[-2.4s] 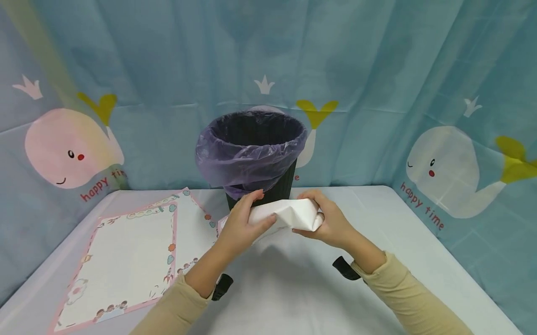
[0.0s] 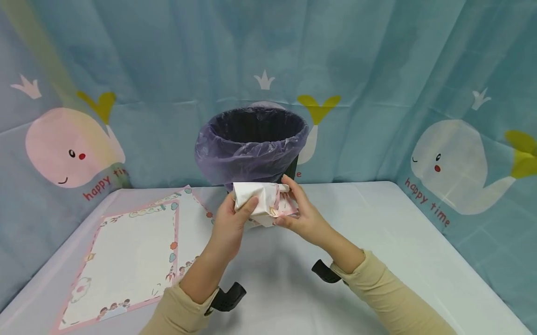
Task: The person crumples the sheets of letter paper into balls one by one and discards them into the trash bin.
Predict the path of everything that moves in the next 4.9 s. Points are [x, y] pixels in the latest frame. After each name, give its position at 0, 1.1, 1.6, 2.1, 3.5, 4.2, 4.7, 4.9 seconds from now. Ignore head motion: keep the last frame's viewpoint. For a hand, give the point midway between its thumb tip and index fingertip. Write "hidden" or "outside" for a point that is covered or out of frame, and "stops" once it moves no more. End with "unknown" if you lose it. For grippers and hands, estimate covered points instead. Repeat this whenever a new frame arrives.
pink-bordered letter paper: [264, 202] [276, 204] [277, 221] [276, 222] [270, 214] [275, 204] [274, 198] [280, 195]
left hand: [249, 195] [263, 199] [258, 201] [256, 203] [255, 206] [266, 194] [256, 193] [263, 192]
right hand: [274, 196] [283, 205] [273, 205] [267, 213] [270, 214] [282, 183] [271, 191] [277, 189]

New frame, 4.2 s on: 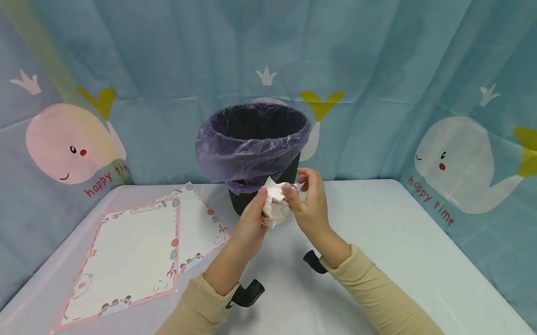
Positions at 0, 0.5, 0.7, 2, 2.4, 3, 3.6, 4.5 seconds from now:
pink-bordered letter paper: [276, 202] [275, 196] [282, 193] [274, 213] [278, 217] [285, 198] [277, 211] [278, 221]
left hand: [267, 191] [257, 191] [264, 190] [254, 195] [258, 205] [268, 192] [265, 200] [263, 207]
right hand: [283, 180] [272, 189] [279, 187] [270, 206] [277, 211] [286, 196] [273, 214] [269, 227]

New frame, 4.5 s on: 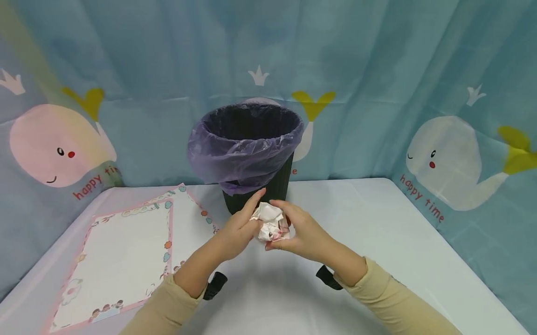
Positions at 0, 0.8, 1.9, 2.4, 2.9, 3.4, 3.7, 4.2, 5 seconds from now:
pink-bordered letter paper: [272, 221] [273, 237] [267, 219] [269, 226] [273, 241] [270, 236] [273, 241] [272, 237] [270, 226]
left hand: [257, 207] [270, 241] [259, 229] [263, 233] [265, 242] [263, 235] [265, 239] [265, 240] [262, 231]
right hand: [263, 228] [280, 248] [267, 224] [270, 235] [274, 243] [269, 246] [277, 253] [275, 246] [274, 234]

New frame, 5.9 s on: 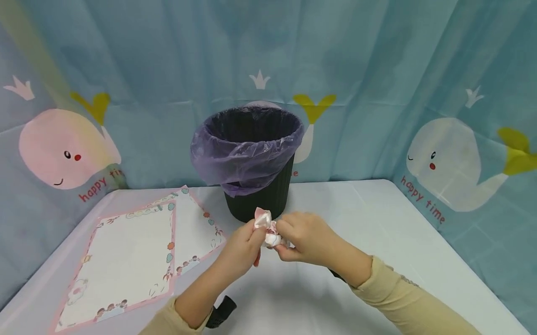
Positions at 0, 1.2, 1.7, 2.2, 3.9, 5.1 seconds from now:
pink-bordered letter paper: [269, 230] [270, 215] [270, 227] [264, 224] [273, 220] [300, 153]
left hand: [262, 235] [265, 223] [265, 226] [258, 223] unknown
right hand: [276, 241] [278, 228] [274, 237] [263, 237] [270, 222] [301, 149]

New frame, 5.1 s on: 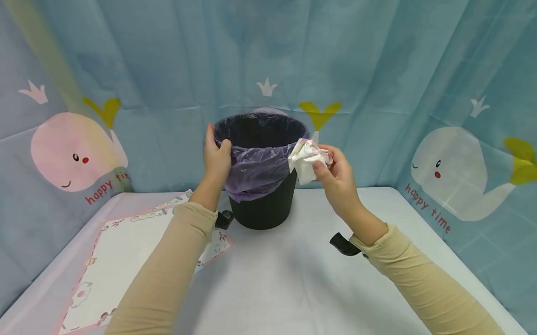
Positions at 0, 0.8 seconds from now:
pink-bordered letter paper: [308, 160] [294, 113]
right hand: [309, 155] [295, 106]

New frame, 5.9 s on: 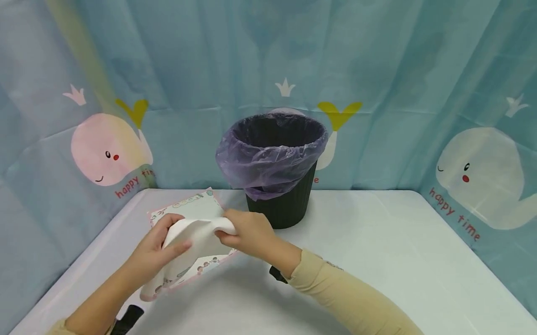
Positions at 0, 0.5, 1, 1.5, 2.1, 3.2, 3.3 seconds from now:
pink-bordered letter paper: [193, 241] [237, 235] [261, 234] [266, 221] [280, 225] [283, 218] [280, 219]
left hand: [181, 234] [216, 199] [245, 204] [246, 192] [257, 192] [270, 207] [270, 208]
right hand: [217, 234] [226, 221] [244, 234] [259, 228] [284, 233] [288, 210] [285, 211]

